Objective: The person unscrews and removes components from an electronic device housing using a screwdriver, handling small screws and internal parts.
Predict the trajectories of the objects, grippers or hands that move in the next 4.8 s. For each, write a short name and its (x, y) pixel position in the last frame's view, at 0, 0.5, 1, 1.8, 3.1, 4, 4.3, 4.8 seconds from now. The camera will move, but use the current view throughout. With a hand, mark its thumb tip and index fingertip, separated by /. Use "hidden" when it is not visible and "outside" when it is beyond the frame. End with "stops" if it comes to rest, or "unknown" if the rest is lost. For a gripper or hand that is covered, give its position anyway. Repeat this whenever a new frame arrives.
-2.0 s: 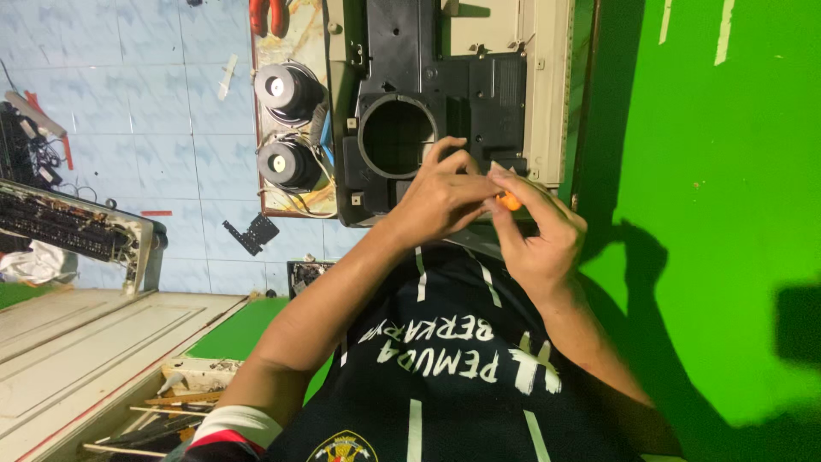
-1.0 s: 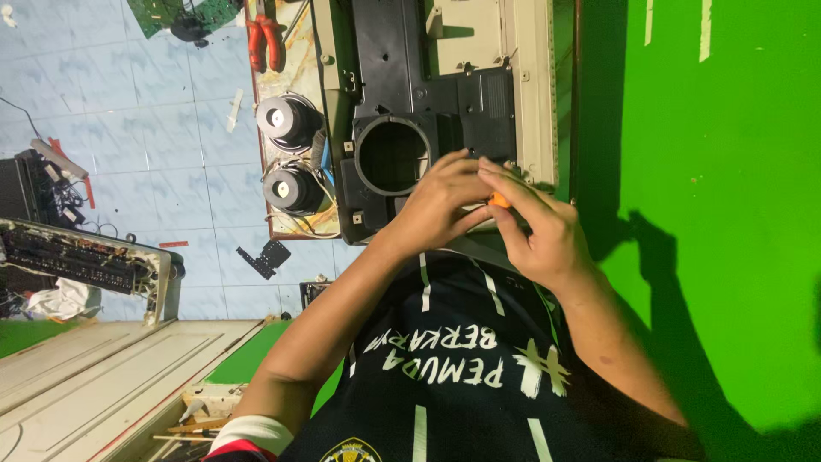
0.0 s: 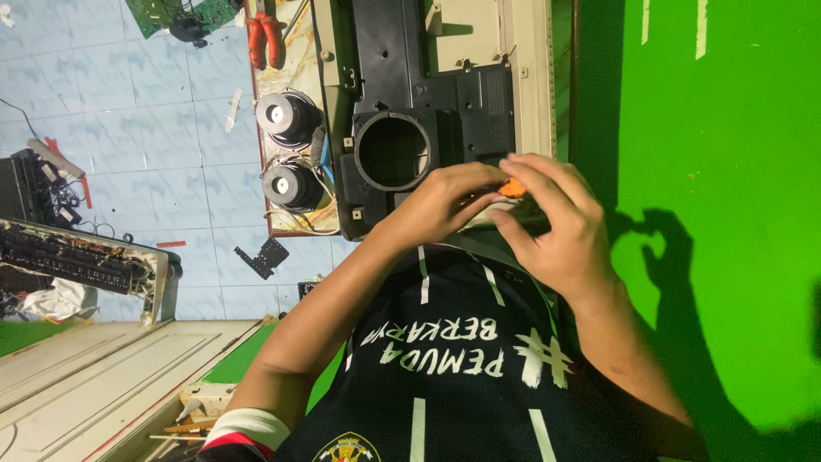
orange and black screwdriver: (509, 189) (510, 200) (507, 202) (501, 193) (596, 189) (578, 207) (583, 205) (552, 199)
left hand: (496, 202)/(506, 182) (494, 218)/(503, 190) (493, 211)/(495, 186) (501, 214)/(502, 187) (455, 220)/(461, 201) (463, 221)/(465, 203) (468, 207)/(471, 197) (544, 215)/(560, 176)
right hand: (495, 206)/(510, 167) (488, 205)/(501, 180) (492, 205)/(496, 180) (520, 201)/(511, 164) (506, 195)/(502, 189) (532, 203)/(531, 196) (534, 201)/(534, 194) (516, 208)/(523, 195)

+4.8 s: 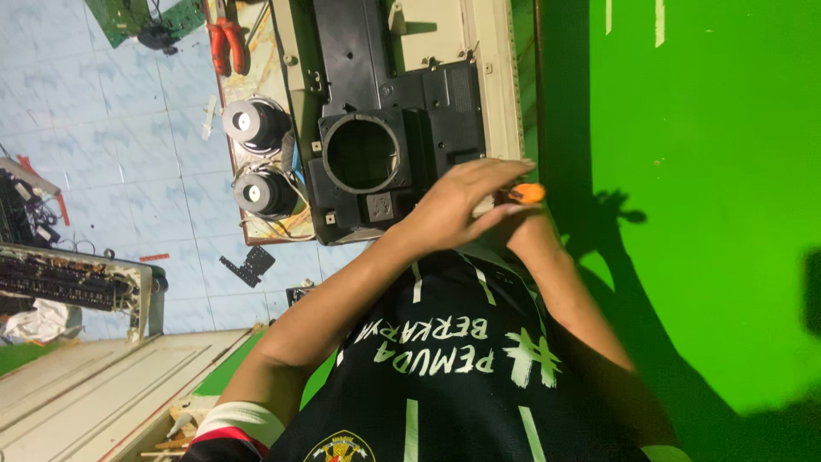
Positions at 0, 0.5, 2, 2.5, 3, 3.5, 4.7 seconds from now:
orange and black screwdriver: (518, 194) (525, 191) (521, 190) (531, 184) (535, 184) (538, 191) (531, 183)
left hand: (507, 211)/(520, 171) (520, 202)/(530, 183) (509, 203)/(522, 179) (522, 198)/(529, 174) (519, 200)/(521, 173) (522, 200)/(525, 183) (513, 201)/(532, 172)
right hand: (488, 203)/(493, 190) (564, 198)/(560, 161) (520, 189)/(522, 172) (532, 181)/(532, 158) (540, 191)/(541, 153) (539, 196)/(558, 158) (529, 204)/(540, 162)

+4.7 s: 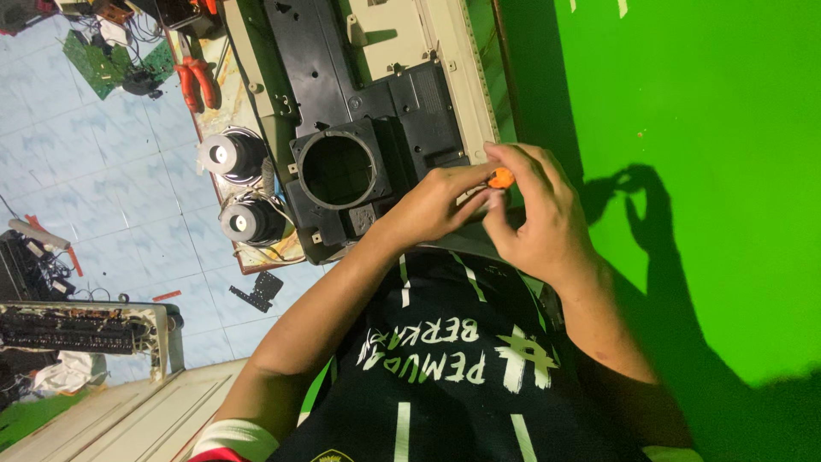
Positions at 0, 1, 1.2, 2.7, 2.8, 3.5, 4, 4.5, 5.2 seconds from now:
orange and black screwdriver: (499, 178) (510, 179) (496, 166) (564, 159) (562, 151) (456, 189) (458, 190) (496, 163) (512, 176)
left hand: (488, 198)/(501, 166) (481, 197)/(478, 182) (483, 190)/(479, 178) (451, 207)/(456, 191) (444, 195)/(443, 189) (409, 211)/(416, 212) (394, 199)/(402, 206) (423, 227)/(404, 206) (404, 204)/(394, 213)
right hand: (498, 201)/(499, 157) (490, 184)/(493, 138) (507, 197)/(521, 137) (487, 183)/(486, 177) (484, 183)/(485, 177) (433, 217)/(430, 209) (433, 215)/(430, 205) (434, 204)/(433, 198) (433, 202)/(431, 197)

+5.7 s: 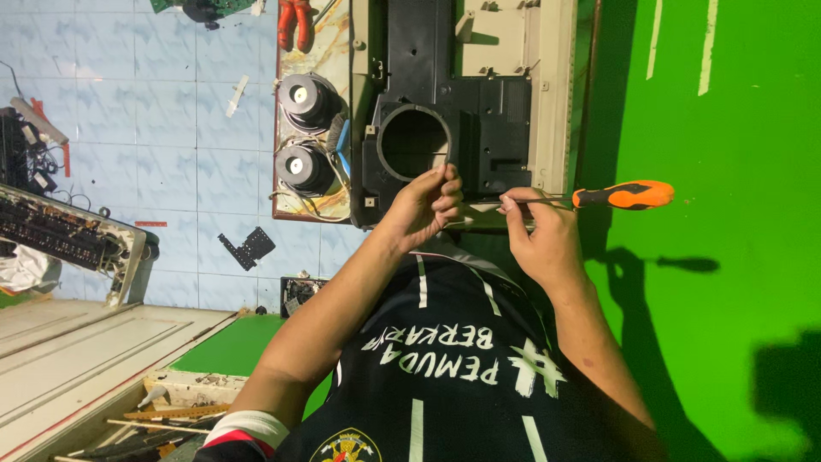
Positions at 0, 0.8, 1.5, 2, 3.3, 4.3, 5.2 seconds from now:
orange and black screwdriver: (594, 198) (397, 141) (74, 165) outside outside outside outside
left hand: (440, 168)/(447, 176) (277, 178)/(306, 178) (24, 233)/(65, 200) outside outside outside outside
right hand: (506, 201)/(505, 195) (342, 209)/(348, 205) (97, 239)/(112, 234) outside outside outside outside

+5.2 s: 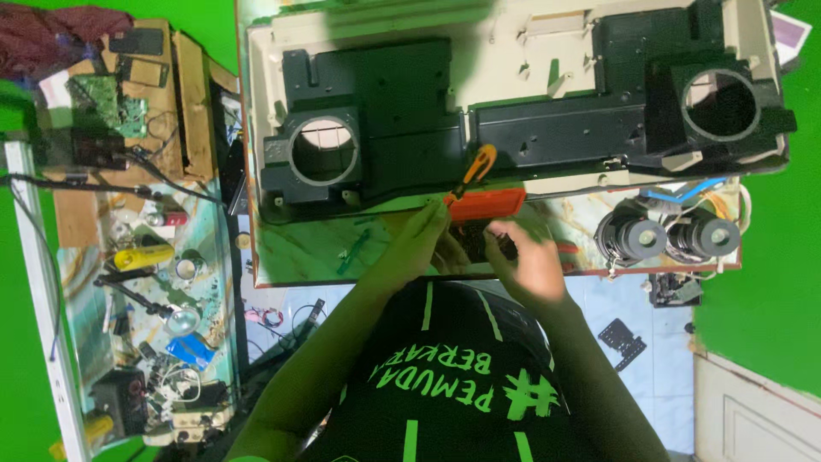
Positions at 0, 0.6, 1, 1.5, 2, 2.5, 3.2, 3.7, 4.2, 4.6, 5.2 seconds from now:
orange and black screwdriver: (466, 182) (471, 196) (519, 215) (658, 211) (742, 158) (710, 98) (687, 108) (675, 100) (699, 90) (723, 58) (716, 61)
left hand: (441, 208)/(455, 222) (451, 205)/(453, 228) (488, 219)/(490, 242) (549, 190)/(556, 169) (606, 151)/(602, 134) (609, 102)/(607, 82) (617, 91)/(607, 78) (611, 84)/(610, 62) (708, 70)/(729, 37) (693, 70)/(712, 44) (688, 74)/(697, 45)
right hand: (491, 244)/(492, 228) (488, 248)/(488, 229) (480, 251)/(478, 242) (563, 203)/(564, 190) (632, 152)/(624, 142) (638, 91)/(635, 88) (629, 90)/(624, 88) (625, 90)/(621, 88) (620, 107)/(609, 94) (725, 51)/(738, 17) (705, 55)/(717, 19)

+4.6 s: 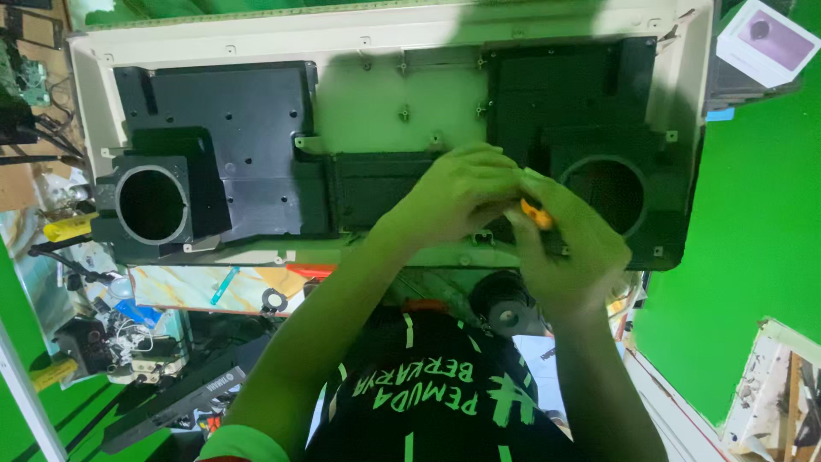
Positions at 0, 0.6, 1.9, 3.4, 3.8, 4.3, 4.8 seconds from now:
right hand: (531, 210)/(545, 177) (508, 209)/(509, 184) (536, 219)/(545, 174) (526, 213)/(535, 177) (528, 228)/(529, 179) (517, 205)/(542, 181) (509, 228)/(543, 174)

